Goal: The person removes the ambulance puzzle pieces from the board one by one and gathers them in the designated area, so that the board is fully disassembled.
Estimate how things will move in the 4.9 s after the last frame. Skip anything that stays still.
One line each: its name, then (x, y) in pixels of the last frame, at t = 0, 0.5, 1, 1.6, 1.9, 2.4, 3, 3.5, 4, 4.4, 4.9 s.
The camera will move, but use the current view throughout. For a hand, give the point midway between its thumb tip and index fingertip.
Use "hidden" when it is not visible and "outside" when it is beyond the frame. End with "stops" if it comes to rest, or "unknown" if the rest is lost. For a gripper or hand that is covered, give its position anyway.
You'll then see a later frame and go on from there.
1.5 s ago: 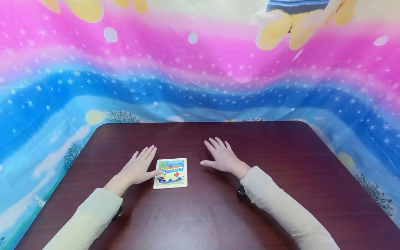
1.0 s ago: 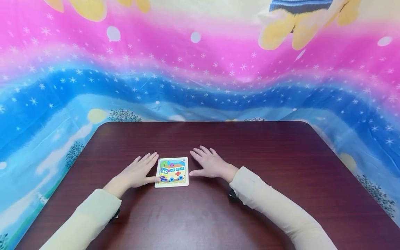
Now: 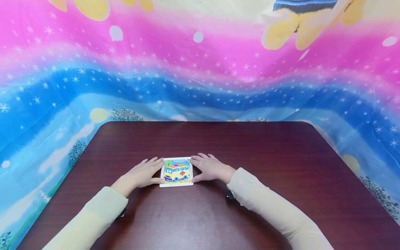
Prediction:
wooden ambulance puzzle board: (177, 172) (192, 170) (207, 170) (211, 171) stops
green corner puzzle piece: (168, 163) (168, 163) (168, 163) (168, 163) (168, 163) (168, 163) (168, 163) (168, 163) (168, 163) (202, 162) (202, 161)
right hand: (192, 171) (207, 169) (221, 169) (226, 170) (221, 165) (206, 164) stops

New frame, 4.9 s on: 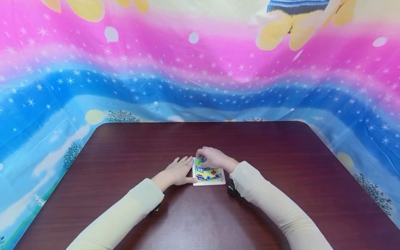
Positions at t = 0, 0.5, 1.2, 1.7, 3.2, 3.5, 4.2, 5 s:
green corner puzzle piece: (199, 161) (201, 160) (215, 151) (229, 153) stops
right hand: (200, 163) (201, 163) (219, 152) (232, 154) (222, 153) (214, 157) (206, 165) (205, 166)

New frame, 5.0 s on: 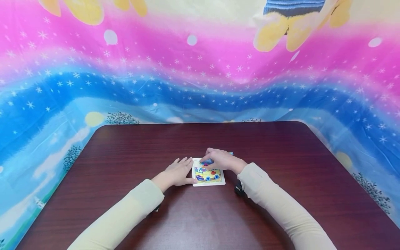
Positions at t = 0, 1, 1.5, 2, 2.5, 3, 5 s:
blue puzzle piece with red siren: (207, 162) (206, 162) (206, 161) (217, 154) (235, 151) (241, 154) (241, 154)
right hand: (204, 167) (206, 164) (208, 163) (220, 156) (238, 153) (244, 155) (214, 167)

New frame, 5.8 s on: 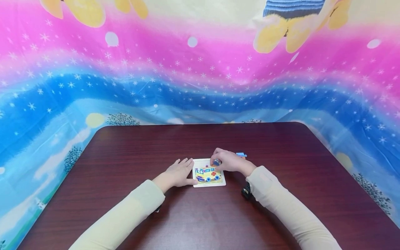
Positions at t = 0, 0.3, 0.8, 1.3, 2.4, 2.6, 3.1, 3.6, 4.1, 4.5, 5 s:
blue corner puzzle piece: (216, 162) (215, 163) (215, 162) (216, 161) (249, 153) stops
right hand: (215, 169) (214, 166) (214, 165) (218, 162) (252, 154) (255, 155) (255, 155) (252, 151) (231, 151) (214, 160) (203, 171)

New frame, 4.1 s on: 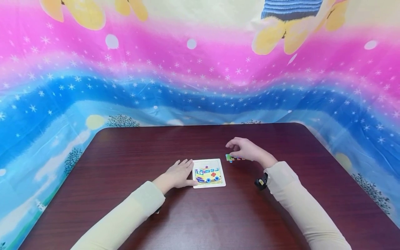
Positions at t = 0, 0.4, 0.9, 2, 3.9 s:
right hand: (231, 151) (213, 160) (203, 171) stops

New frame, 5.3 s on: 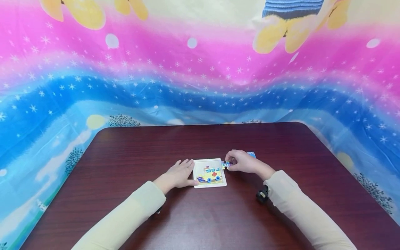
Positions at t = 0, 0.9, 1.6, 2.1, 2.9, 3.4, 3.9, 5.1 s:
ambulance windshield puzzle piece: (226, 165) (233, 168) (234, 168) (233, 171) hidden hidden hidden hidden
right hand: (229, 166) (238, 169) (236, 168) (225, 166) (211, 174) (211, 175) (210, 173) (211, 172)

